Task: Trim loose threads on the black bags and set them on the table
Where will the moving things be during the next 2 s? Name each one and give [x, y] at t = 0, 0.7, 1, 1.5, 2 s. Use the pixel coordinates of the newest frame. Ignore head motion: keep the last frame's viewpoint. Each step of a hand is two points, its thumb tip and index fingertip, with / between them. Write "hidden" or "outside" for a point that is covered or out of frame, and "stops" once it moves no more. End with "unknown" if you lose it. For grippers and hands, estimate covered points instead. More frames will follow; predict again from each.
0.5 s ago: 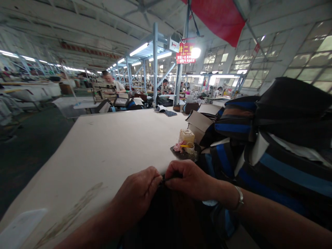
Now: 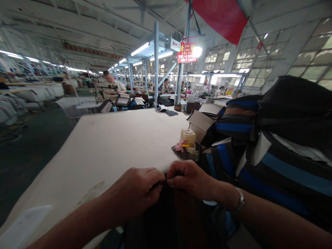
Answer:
black bag with brown stripe: [170, 219] [171, 222] [172, 222] [170, 224] [180, 220]
left hand: [156, 185]/[161, 191] [165, 182]/[162, 192] [165, 182]/[158, 194] [169, 175]/[165, 195] [177, 194]/[169, 204]
right hand: [169, 185]/[170, 184] [173, 189]/[171, 187] [172, 189]/[172, 188] [181, 192]/[174, 198] [186, 178]/[182, 186]

